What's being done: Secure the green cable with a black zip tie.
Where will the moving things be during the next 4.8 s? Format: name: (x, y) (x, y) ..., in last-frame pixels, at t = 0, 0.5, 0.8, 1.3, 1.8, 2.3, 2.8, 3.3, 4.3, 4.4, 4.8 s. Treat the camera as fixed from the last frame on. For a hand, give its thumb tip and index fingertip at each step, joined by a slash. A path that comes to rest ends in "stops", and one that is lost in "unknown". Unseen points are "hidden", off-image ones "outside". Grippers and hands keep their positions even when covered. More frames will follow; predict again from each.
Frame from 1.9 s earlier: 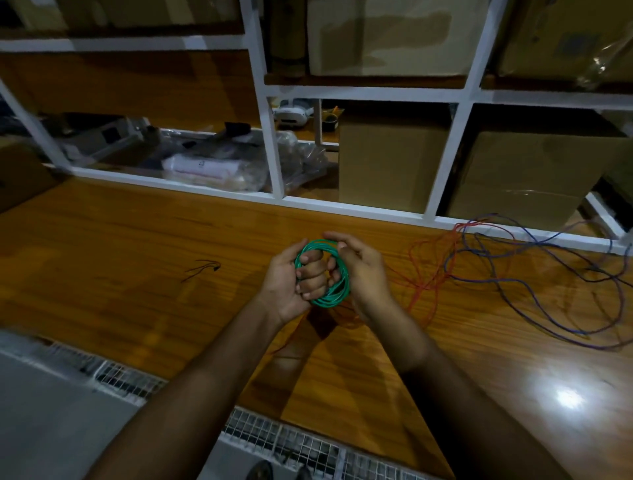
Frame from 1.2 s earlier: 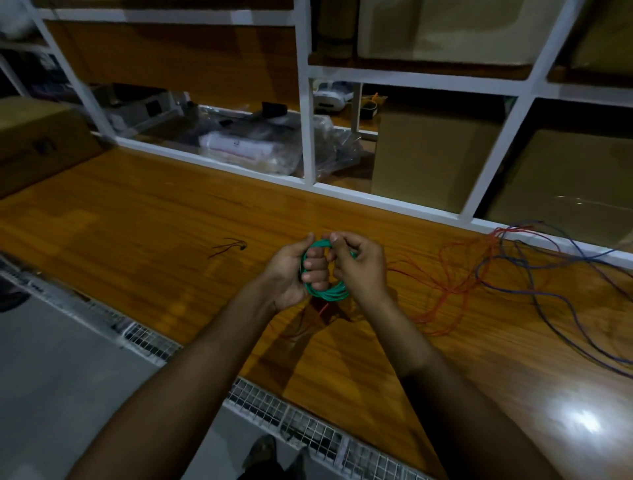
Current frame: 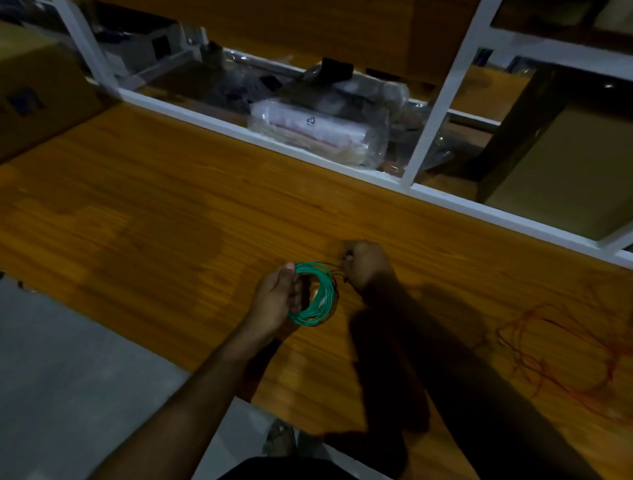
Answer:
green cable coil: (312, 294) (305, 291) (319, 291) (320, 288) (393, 269) (445, 284) (456, 290) (466, 284) (478, 287) (480, 287) (485, 281)
black zip tie: (331, 265) (332, 266) (355, 267) (367, 249) (391, 262) (446, 252) (466, 258) (462, 269) (500, 255) (502, 253) (515, 255)
left hand: (290, 264)/(293, 287) (284, 261)/(286, 283) (299, 261)/(301, 285) (300, 257)/(302, 278) (376, 241)/(381, 262) (440, 250)/(438, 269) (445, 257)/(452, 264) (449, 244)/(445, 256) (489, 244)/(495, 238) (489, 241)/(495, 236) (497, 243)/(506, 232)
right hand: (345, 258)/(341, 262) (348, 262)/(343, 266) (362, 270)/(364, 269) (367, 265)/(373, 260) (389, 265)/(387, 270) (458, 263)/(492, 267) (467, 269)/(498, 273) (465, 280)/(470, 268) (503, 253)/(510, 242) (507, 250)/(513, 240) (519, 248)/(524, 239)

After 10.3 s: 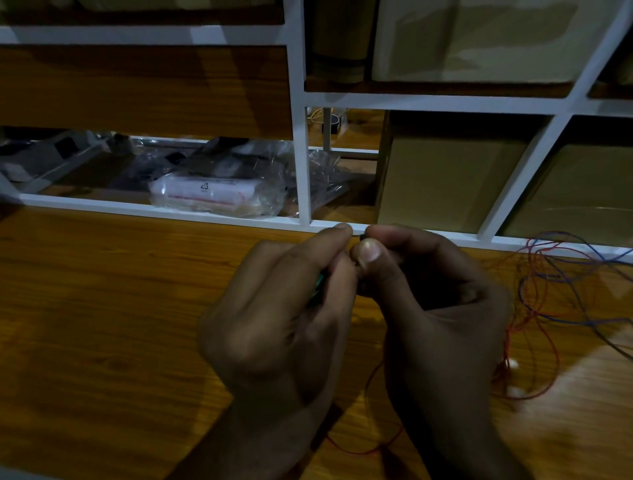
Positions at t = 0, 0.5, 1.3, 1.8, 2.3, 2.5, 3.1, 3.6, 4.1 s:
green cable coil: hidden hidden (328, 296) (334, 313) (331, 314) (331, 319) (292, 315) (277, 310) (276, 304)
black zip tie: hidden hidden (349, 251) (344, 254) (337, 257) (333, 259) (281, 275) (273, 259) (277, 260)

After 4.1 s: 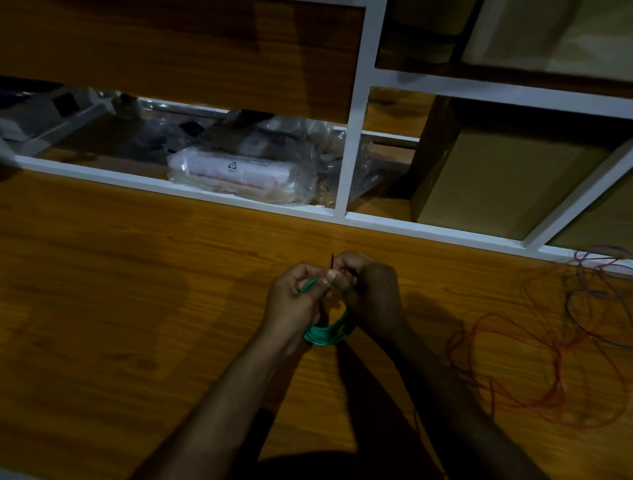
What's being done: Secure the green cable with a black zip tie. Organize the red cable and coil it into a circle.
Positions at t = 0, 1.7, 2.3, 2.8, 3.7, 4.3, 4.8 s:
green cable coil: (327, 312) (326, 259) stops
black zip tie: (332, 264) (331, 232) stops
red cable: (544, 361) (544, 361) (550, 351) (543, 364) (561, 362) (579, 365) (567, 406)
left hand: (329, 274)/(330, 278) (300, 255)/(293, 243) (417, 367)/(412, 360) (477, 403)/(475, 425) (496, 285)/(503, 319) (511, 266)/(495, 296) (475, 225)/(495, 255)
right hand: (331, 270)/(334, 278) (370, 260)/(379, 246) (497, 381)/(482, 357) (525, 318)/(511, 319) (541, 360)/(539, 350) (630, 258)/(624, 275) (556, 342)/(534, 332)

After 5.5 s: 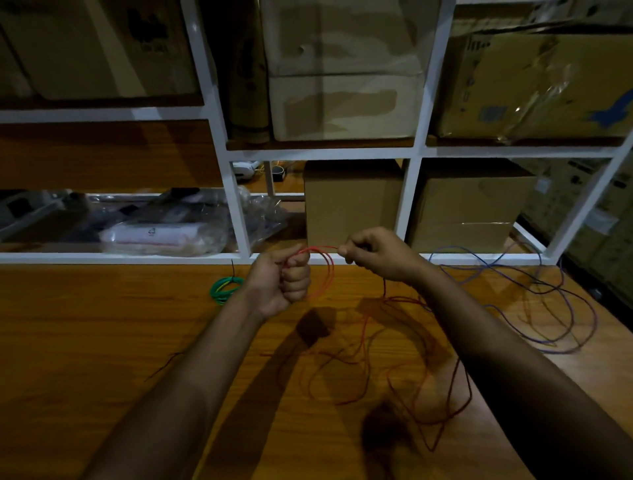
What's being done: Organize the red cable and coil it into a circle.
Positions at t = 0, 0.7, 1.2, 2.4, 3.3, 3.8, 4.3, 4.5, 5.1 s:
red cable: (376, 327) (302, 243) (309, 258) (290, 259) (296, 253) (295, 250) (304, 258) (327, 272) (300, 257)
left hand: (300, 247)/(291, 264) (270, 225)/(268, 240) (304, 233)/(317, 251) (260, 237)/(252, 252) (266, 236)/(261, 251) (266, 235)/(265, 250) (296, 235)/(302, 251) (324, 247)/(325, 266) (283, 236)/(277, 251)
right hand: (339, 247)/(349, 263) (381, 265)/(372, 262) (323, 275)/(313, 268) (413, 255)/(409, 258) (367, 255)/(379, 267) (381, 265)/(380, 267) (324, 286)/(323, 274) (327, 244)/(329, 247) (364, 255)/(358, 262)

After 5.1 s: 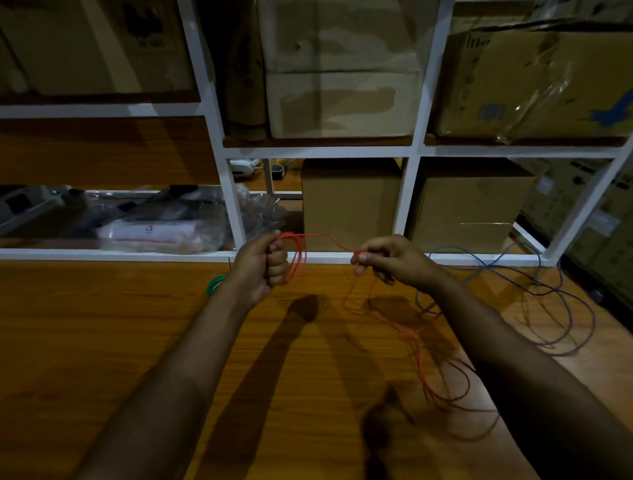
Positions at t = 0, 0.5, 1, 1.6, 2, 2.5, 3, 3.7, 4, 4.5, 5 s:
red cable: (295, 255) (290, 268) (279, 258) (294, 244) (316, 248) (309, 277) (288, 249) (290, 228) (274, 232) (280, 239) (289, 240)
left hand: (278, 234)/(271, 250) (273, 246)/(264, 261) (258, 237)/(251, 251) (272, 224)/(277, 238) (311, 240)/(317, 263) (309, 250)/(297, 271) (272, 223)/(262, 241) (263, 211)/(265, 222) (246, 215)/(249, 225) (252, 221)/(254, 232) (264, 219)/(267, 231)
right hand: (360, 254)/(354, 261) (378, 251)/(385, 259) (379, 256)/(378, 259) (331, 284)/(330, 288) (300, 270)/(307, 255) (359, 266)/(349, 265) (393, 213)/(393, 220) (330, 285)/(333, 296) (348, 283)/(352, 279) (380, 276)/(376, 273) (331, 308)/(328, 303)

